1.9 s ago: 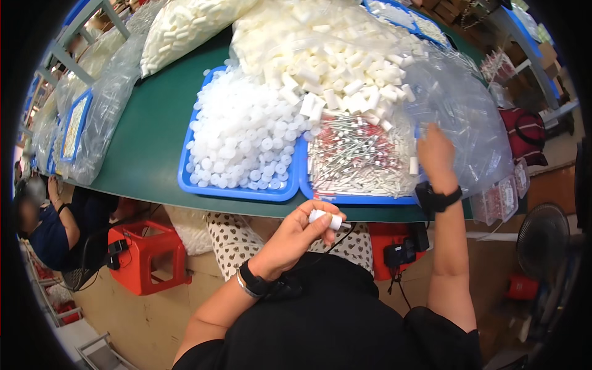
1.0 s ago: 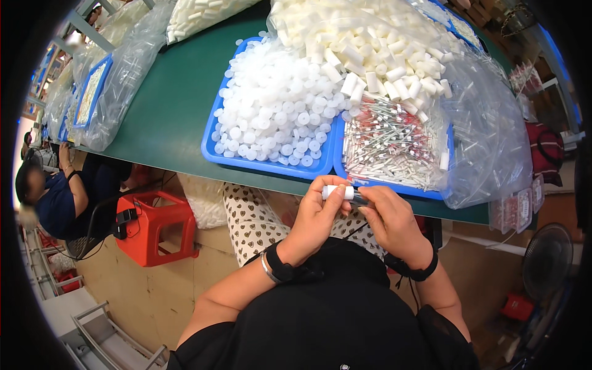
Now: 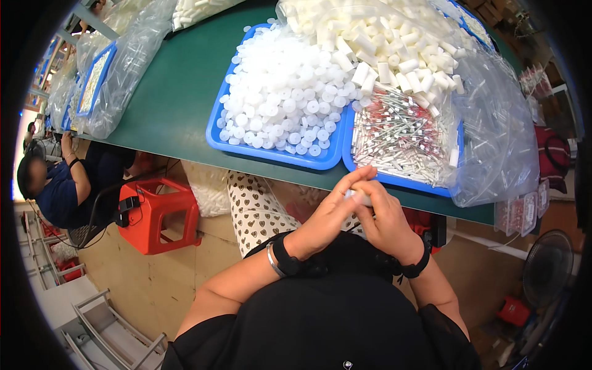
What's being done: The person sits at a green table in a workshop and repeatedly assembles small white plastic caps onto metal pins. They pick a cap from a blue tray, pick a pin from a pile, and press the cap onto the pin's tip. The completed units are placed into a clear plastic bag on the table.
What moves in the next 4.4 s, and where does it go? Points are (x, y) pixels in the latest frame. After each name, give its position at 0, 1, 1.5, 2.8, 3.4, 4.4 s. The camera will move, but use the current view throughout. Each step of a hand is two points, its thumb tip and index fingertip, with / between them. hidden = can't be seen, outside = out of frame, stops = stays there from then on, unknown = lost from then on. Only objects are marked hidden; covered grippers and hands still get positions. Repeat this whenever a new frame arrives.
white cylinder with cap and pins: (358, 197) (347, 194) (342, 189) hidden hidden hidden
translucent round plastic cap: hidden hidden hidden hidden (331, 135) (350, 175)
metal pin with red lead: hidden hidden hidden hidden (422, 149) (388, 175)
left hand: (360, 193)/(370, 168) (331, 171)/(363, 165) (323, 176)/(349, 167) (326, 176)/(328, 172) (329, 140)/(326, 136) (338, 166)/(356, 167)
right hand: (353, 206)/(356, 190) (341, 196)/(348, 185) (342, 189)/(334, 190) (404, 151)/(396, 140) (414, 155)/(414, 149) (379, 179)/(381, 170)

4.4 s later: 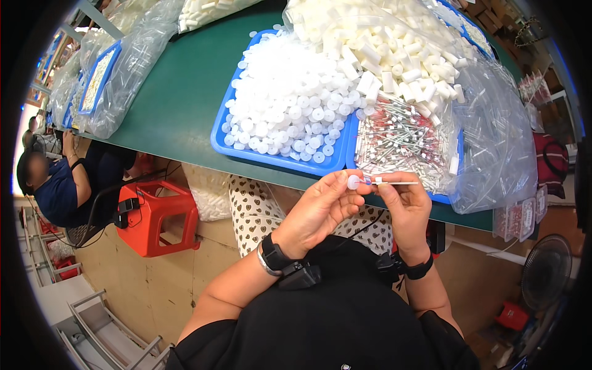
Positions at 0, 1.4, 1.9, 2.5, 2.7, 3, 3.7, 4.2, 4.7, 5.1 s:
translucent round plastic cap: (353, 182) (351, 176) (356, 178) (362, 180) (352, 173) (347, 174) (353, 173) (355, 195) (361, 199) (351, 195)
metal pin with red lead: (390, 182) (365, 191) (368, 189) (371, 187) (359, 179) (361, 190) (365, 194) (358, 215) (374, 223) hidden
thin white-sleeved pin: hidden hidden (376, 183) (369, 185) (359, 178) (357, 186) (362, 190) (357, 212) hidden hidden
white cylinder: hidden hidden hidden hidden (372, 84) (367, 81) (375, 174) (371, 198) (366, 213) (364, 207)
right hand: (382, 187)/(384, 177) (399, 176)/(396, 172) (390, 194)/(389, 189) (379, 183)/(368, 195) (371, 175)/(366, 183) (382, 105)/(376, 97) (374, 185)/(374, 169) (373, 198)/(363, 192) (371, 206)/(367, 202) (423, 174)/(421, 172)

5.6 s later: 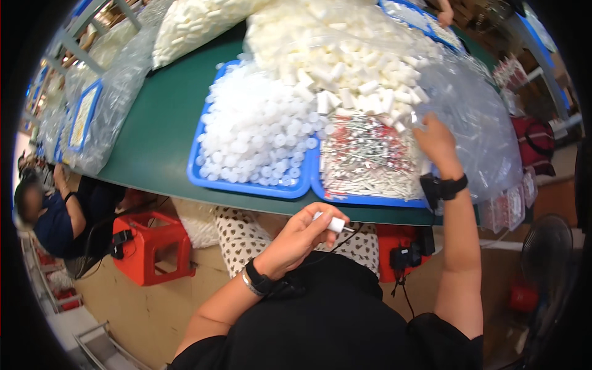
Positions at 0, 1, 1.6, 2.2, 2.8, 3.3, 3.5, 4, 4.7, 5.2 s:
translucent round plastic cap: (317, 216) (301, 211) hidden hidden hidden hidden hidden hidden hidden hidden
white cylinder: (332, 223) (312, 210) (325, 228) (307, 222) (304, 221) (305, 215) (300, 220) (292, 225) hidden hidden
clear plastic tube: hidden (336, 211) hidden hidden hidden hidden (317, 234) hidden hidden hidden
left hand: (331, 213)/(339, 214) (319, 206)/(321, 198) (340, 235)/(346, 202) (302, 205)/(319, 198) (297, 202)/(320, 198) (287, 203)/(319, 191) (281, 198)/(316, 188) (281, 209)/(312, 211) (287, 190)/(287, 181) (298, 168)/(301, 156)
right hand: (415, 131)/(426, 122) (337, 223)/(338, 204) (331, 235)/(328, 220) (310, 226)/(314, 214) (311, 226)/(312, 212) (305, 220)/(309, 208) (312, 212)/(303, 230) (298, 223)/(293, 227) (350, 186)/(353, 183) (362, 164)/(363, 165)

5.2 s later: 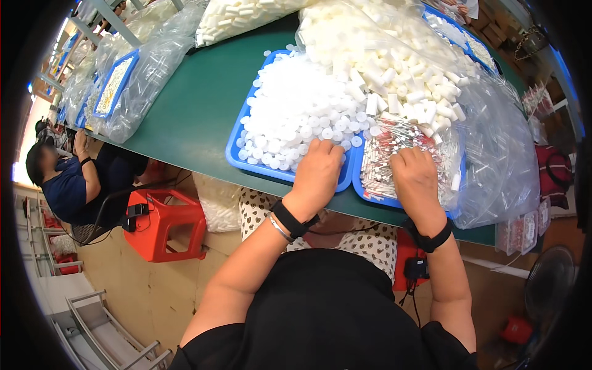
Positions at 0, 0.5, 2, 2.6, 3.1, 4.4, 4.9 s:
translucent round plastic cap: hidden (338, 155) (335, 178) (350, 191) (361, 202) (360, 189) (353, 185)
metal pin with red lead: hidden hidden (388, 200) (377, 199) (371, 205) (376, 199) (371, 194)
left hand: (337, 164)/(342, 153) (340, 159)/(343, 148) (327, 173)/(343, 176) (340, 180)/(358, 186) (355, 193)/(367, 193) (352, 185)/(364, 182) (344, 179)/(357, 176)
right hand: (400, 168)/(401, 169) (390, 159)/(390, 155) (382, 204)/(386, 201) (382, 207)/(386, 205) (378, 210)/(383, 207) (409, 196)/(412, 191) (394, 205)/(397, 200)

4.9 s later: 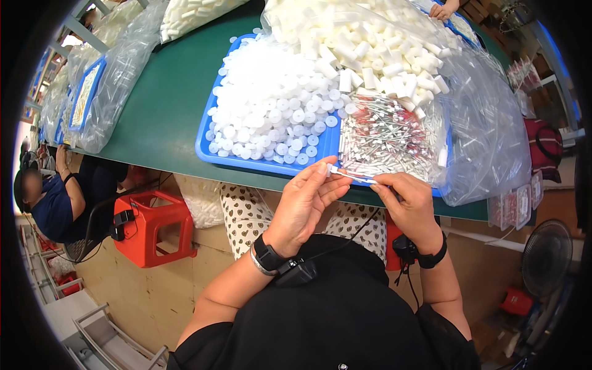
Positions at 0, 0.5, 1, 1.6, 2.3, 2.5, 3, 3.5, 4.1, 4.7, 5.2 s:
translucent round plastic cap: (331, 168) (343, 175) (328, 172) (324, 161) (351, 185) (346, 189) (332, 193) (334, 187) (315, 183) (321, 193) hidden
metal pin with red lead: (351, 177) (354, 180) (344, 184) (344, 177) (356, 204) (364, 216) (363, 212) hidden hidden hidden hidden
thin white-sleeved pin: (364, 179) (354, 179) (340, 182) (339, 174) hidden hidden hidden hidden hidden hidden hidden
white cylinder: hidden hidden hidden (357, 151) (355, 194) (355, 201) (346, 202) (350, 193) (331, 183) (336, 192) (342, 206)
clear plastic tube: hidden hidden hidden hidden hidden hidden hidden (376, 199) (354, 192) (356, 195) hidden
left hand: (320, 164)/(335, 159) (337, 178)/(347, 165) (316, 168)/(331, 163) (309, 157)/(330, 150) (346, 186)/(356, 175) (352, 195)/(357, 176) (350, 193)/(352, 193) (346, 183)/(352, 185) (329, 176)/(333, 174) (339, 189)/(341, 182) (356, 213)/(365, 186)
right hand: (377, 187)/(380, 182) (362, 179)/(358, 190) (357, 83)/(363, 86) (355, 159)/(358, 149) (360, 197)/(365, 191) (399, 168)/(398, 165) (453, 131)/(452, 120) (385, 203)/(382, 184) (362, 205)/(362, 186) (358, 205)/(359, 189) (350, 214)/(346, 200)

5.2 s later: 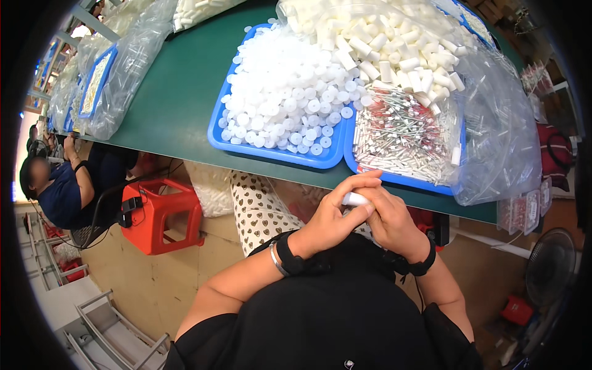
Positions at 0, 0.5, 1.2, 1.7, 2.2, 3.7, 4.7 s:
white cylinder: (355, 199) (355, 196) (347, 189) (337, 188) (325, 207) hidden hidden
translucent round plastic cap: hidden hidden hidden hidden hidden (330, 132) (349, 149)
left hand: (368, 207)/(378, 180) (347, 181)/(371, 167) (328, 169)/(361, 161) (317, 174)/(346, 164) (313, 192)/(337, 201) (331, 139)/(329, 128) (338, 143)/(349, 138)
right hand: (362, 207)/(359, 192) (352, 201)/(356, 183) (340, 194)/(347, 178) (344, 189)/(331, 193) (322, 211)/(325, 202) (391, 143)/(389, 132) (392, 155)/(388, 147)

